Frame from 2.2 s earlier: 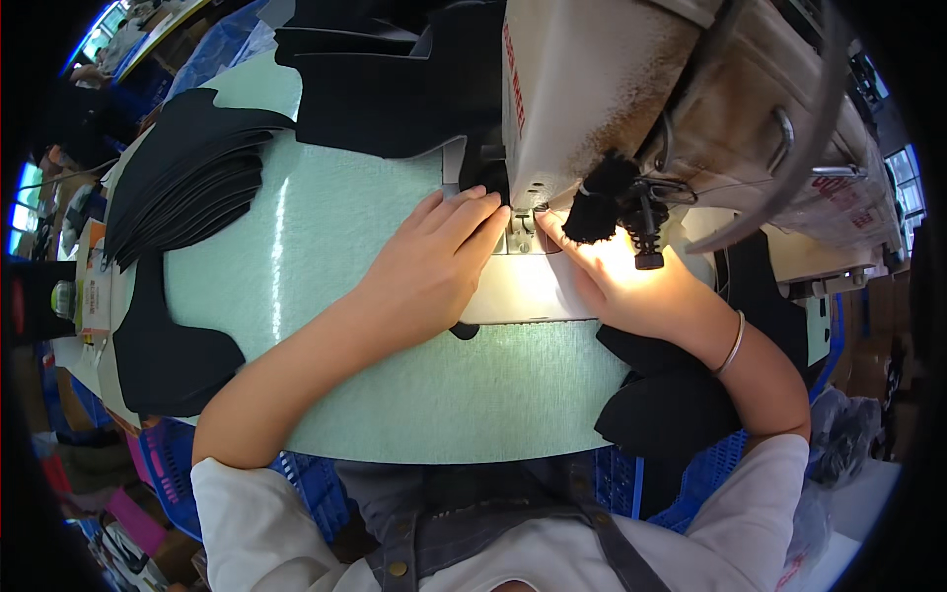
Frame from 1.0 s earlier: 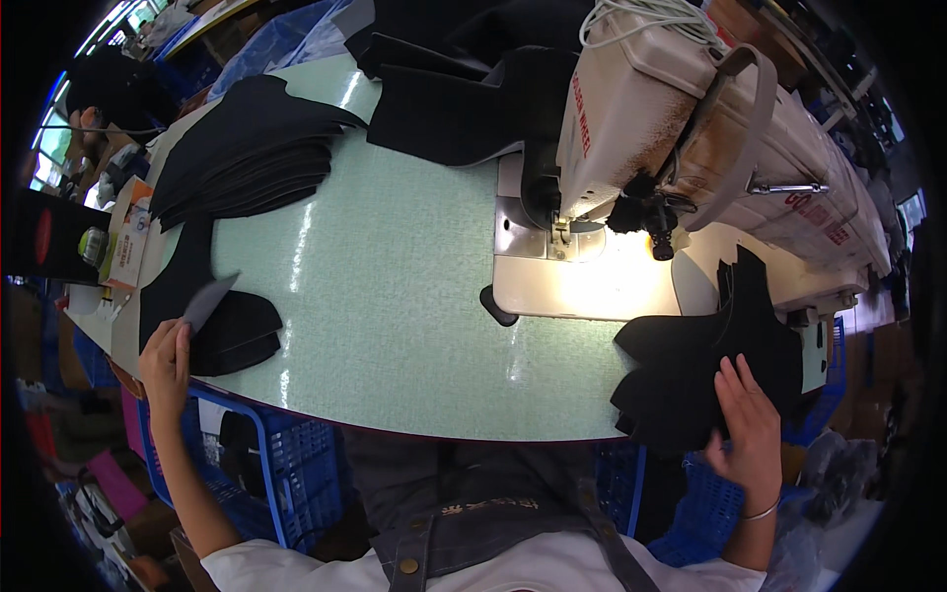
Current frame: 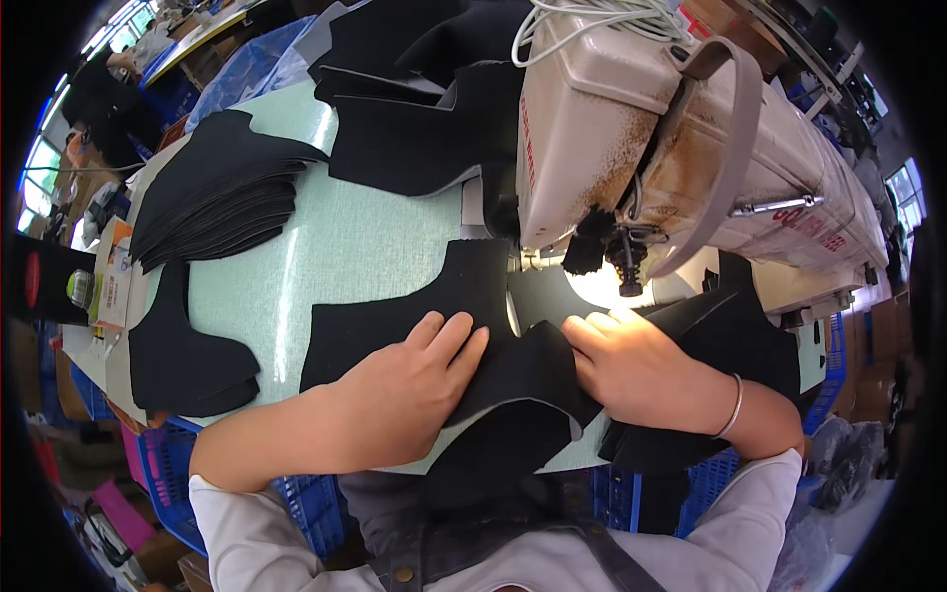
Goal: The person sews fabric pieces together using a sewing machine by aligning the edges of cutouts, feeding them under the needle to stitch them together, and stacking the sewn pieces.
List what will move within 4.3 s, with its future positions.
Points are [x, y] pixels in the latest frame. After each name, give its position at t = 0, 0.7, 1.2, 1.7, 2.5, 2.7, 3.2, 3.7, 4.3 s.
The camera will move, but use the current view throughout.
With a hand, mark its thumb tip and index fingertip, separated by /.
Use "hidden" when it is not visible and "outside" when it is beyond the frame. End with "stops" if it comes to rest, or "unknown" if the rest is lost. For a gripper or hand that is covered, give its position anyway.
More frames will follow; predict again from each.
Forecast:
black fabric cutout: [436, 314] [481, 333] [489, 345] [491, 350] [472, 335] [475, 334] [443, 309] [448, 293] [449, 255]
black fabric cutout: [592, 355] [568, 348] [566, 355] [568, 355] [579, 328] [582, 326] [584, 287] [593, 300] [588, 299]
left hand: [432, 408]/[491, 337] [491, 398]/[525, 353] [477, 398]/[531, 349] [476, 394]/[515, 343] [503, 368]/[525, 315] [504, 366]/[526, 315] [479, 389]/[520, 341] [455, 380]/[520, 326] [434, 338]/[515, 306]
right hand: [582, 370]/[570, 349] [576, 377]/[559, 333] [578, 385]/[554, 335] [577, 381]/[556, 334] [589, 356]/[560, 311] [595, 358]/[561, 313] [592, 369]/[561, 330] [581, 358]/[561, 325] [597, 328]/[575, 311]

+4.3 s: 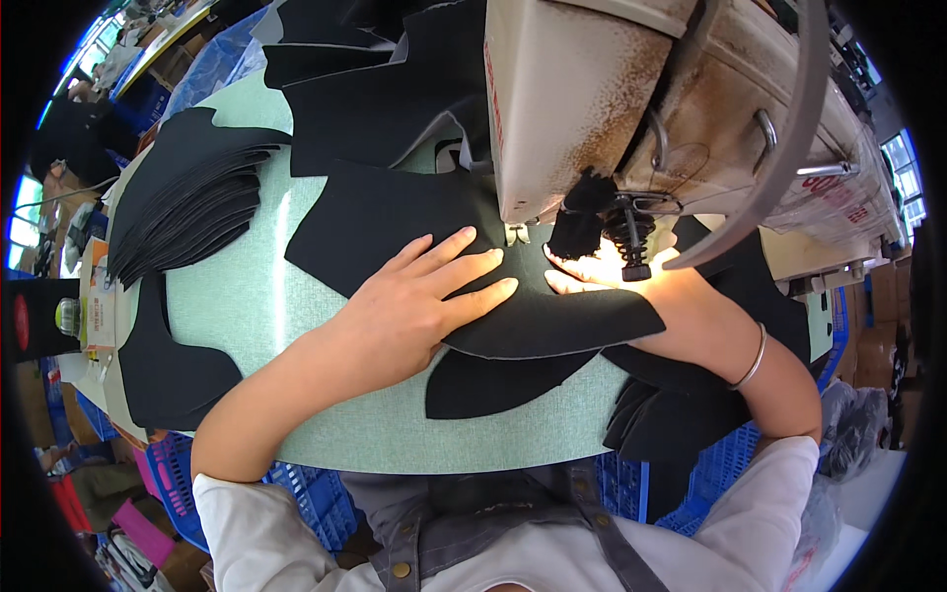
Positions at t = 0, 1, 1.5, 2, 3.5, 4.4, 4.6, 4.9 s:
black fabric cutout: [422, 237] [418, 205] [421, 192] [422, 181] [409, 149] [400, 131] stops
black fabric cutout: [584, 274] [566, 266] [574, 294] [559, 295] [539, 283] [531, 246] [531, 243] [531, 235]
left hand: [419, 325]/[504, 284] [454, 304]/[515, 271] [441, 298]/[495, 273] [447, 313]/[489, 282] [469, 313]/[498, 282] [456, 270]/[483, 251] [459, 269]/[486, 251] [464, 271]/[490, 253]
right hand: [597, 305]/[571, 288] [587, 297]/[553, 264] [587, 287]/[589, 267] [574, 291]/[569, 272] [573, 307]/[541, 277] [563, 275]/[548, 255] [570, 274]/[551, 250] [571, 277]/[547, 246]

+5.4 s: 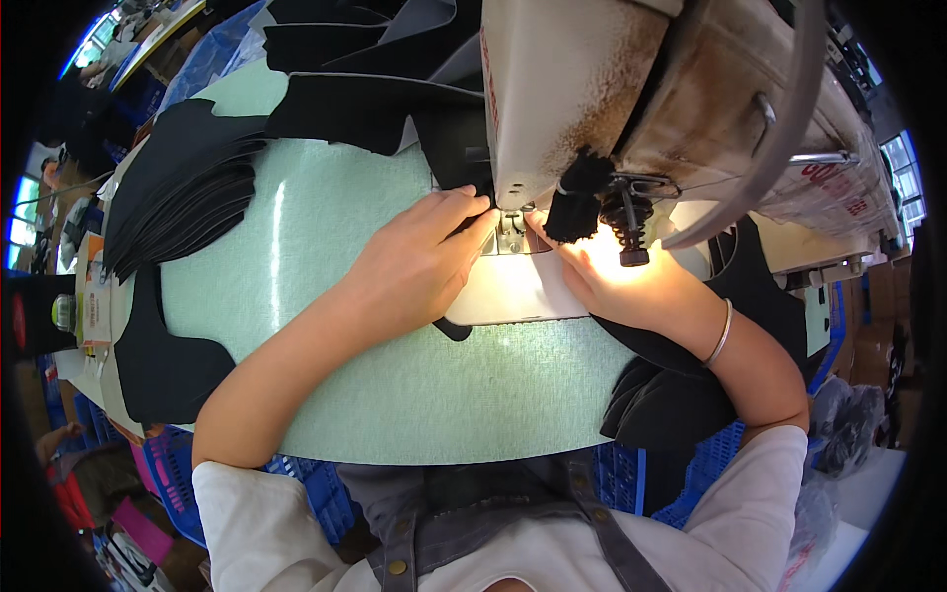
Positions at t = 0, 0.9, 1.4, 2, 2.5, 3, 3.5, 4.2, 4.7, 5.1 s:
black fabric cutout: [163, 366] [156, 367] [161, 353] [419, 318] [446, 311] [456, 313] [456, 313] [459, 312] [458, 294] [455, 290]
black fabric cutout: [740, 311] [706, 300] [716, 317] [576, 302] [573, 312] [562, 314] [561, 313] [563, 312] [561, 288] [561, 280]
left hand: [462, 259]/[489, 222] [197, 408]/[159, 353] [163, 382]/[137, 330] [464, 359]/[478, 335] [459, 360]/[480, 304] [481, 359]/[497, 296] [491, 369]/[509, 279] [487, 375]/[509, 271] [485, 351]/[507, 254] [481, 352]/[506, 261]
right hand: [569, 261]/[541, 225] [746, 365]/[746, 308] [777, 342]/[787, 265] [581, 336]/[560, 303] [575, 360]/[541, 294] [574, 355]/[541, 299] [569, 350]/[538, 298] [567, 347]/[536, 299] [567, 330]/[534, 279] [574, 334]/[541, 284]

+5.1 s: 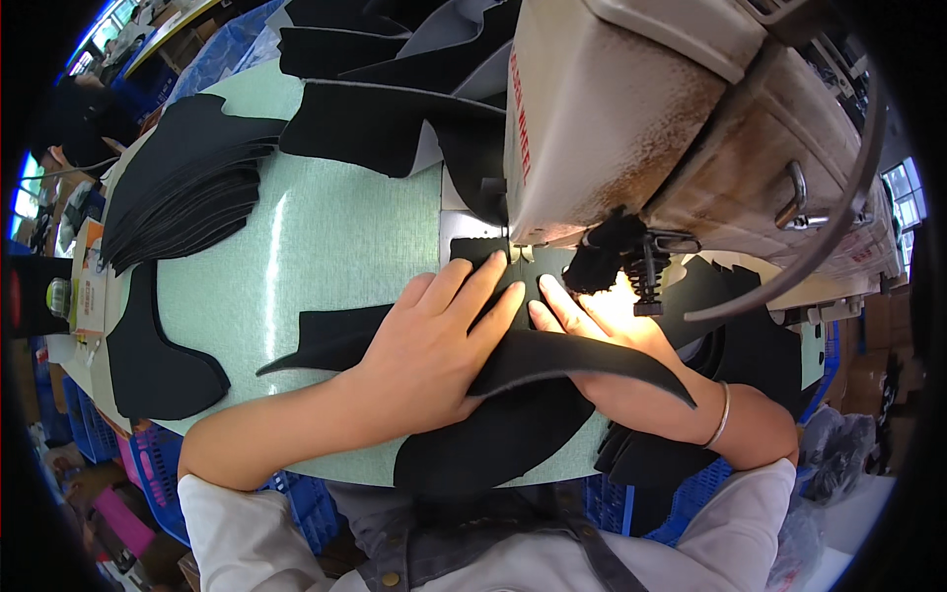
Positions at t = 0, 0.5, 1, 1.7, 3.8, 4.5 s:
black fabric cutout: [459, 318] [425, 301] [426, 297] [427, 255] [424, 225] [416, 201]
black fabric cutout: [565, 314] [570, 298] [573, 295] [569, 287] [545, 309] [540, 297]
left hand: [479, 378]/[511, 290] [443, 383]/[513, 320] [439, 391]/[518, 323] [439, 333]/[497, 297] [460, 353]/[505, 320] [474, 336]/[507, 307]
right hand: [573, 364]/[544, 314] [584, 337]/[562, 313] [581, 352]/[556, 335] [571, 353]/[548, 324] [569, 369]/[536, 322] [572, 337]/[538, 301]

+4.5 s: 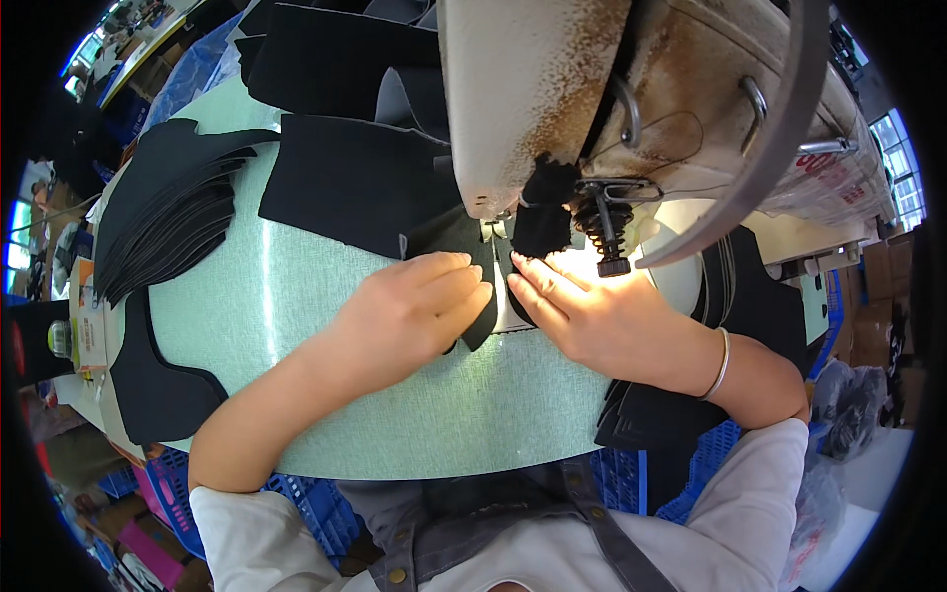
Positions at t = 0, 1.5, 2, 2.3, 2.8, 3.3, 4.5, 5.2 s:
black fabric cutout: [382, 192] [374, 167] [373, 161] [364, 156] stops
black fabric cutout: [521, 274] [515, 228] [514, 220] [517, 214] hidden hidden hidden hidden
black fabric cutout: [157, 389] [157, 389] [157, 389] [157, 389] [157, 389] [157, 388] [323, 370] [356, 341]
black fabric cutout: hidden [699, 367] [699, 367] [699, 367] [699, 367] [695, 365] [583, 336] [610, 316]
left hand: [457, 320]/[485, 287] [437, 278]/[467, 250] [436, 276]/[466, 235] [401, 325]/[416, 292] [207, 433]/[158, 375] [187, 424]/[160, 382] [352, 454]/[384, 382] [309, 372]/[373, 363]
right hand: [559, 311]/[519, 278] [574, 273]/[525, 234] [560, 267]/[525, 239] [590, 282]/[555, 250] [720, 405]/[725, 313] [711, 414]/[728, 325] [584, 362]/[562, 331] [606, 363]/[597, 351]

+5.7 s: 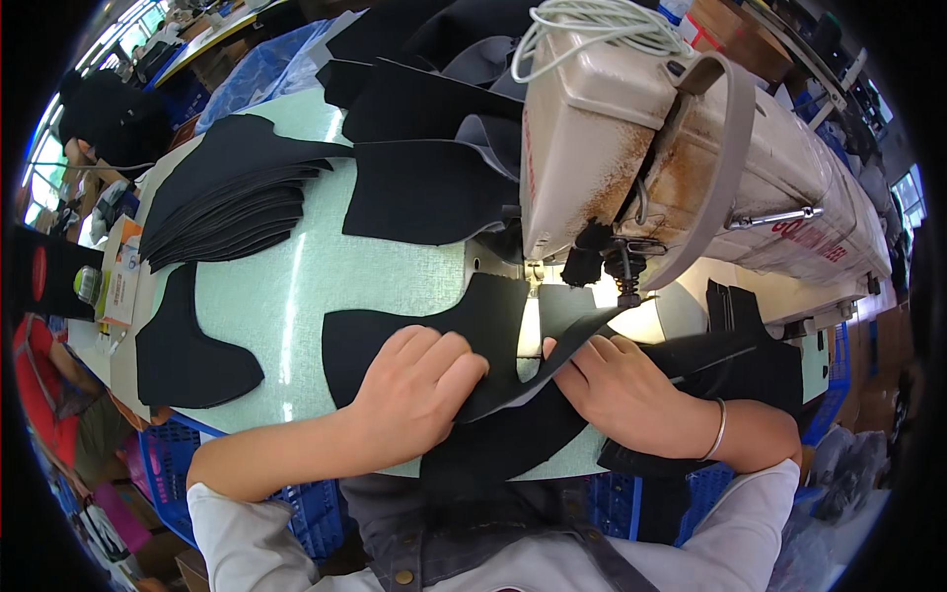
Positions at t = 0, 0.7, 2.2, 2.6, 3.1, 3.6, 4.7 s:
black fabric cutout: [451, 343] [468, 356] [472, 336] [476, 330] [460, 304] [454, 296] [447, 262]
black fabric cutout: [592, 355] [587, 358] [582, 334] [581, 330] [581, 313] [581, 310] [580, 321]
left hand: [443, 404]/[473, 373] [468, 413]/[511, 343] [485, 385]/[514, 309] [479, 390]/[520, 316] [459, 367]/[517, 306] [436, 352]/[513, 326] [454, 317]/[513, 297]
right hand: [576, 389]/[562, 359] [575, 390]/[556, 340] [573, 368]/[554, 329] [580, 359]/[561, 321] [587, 351]/[558, 312] [582, 335]/[568, 310] [589, 310]/[582, 302]

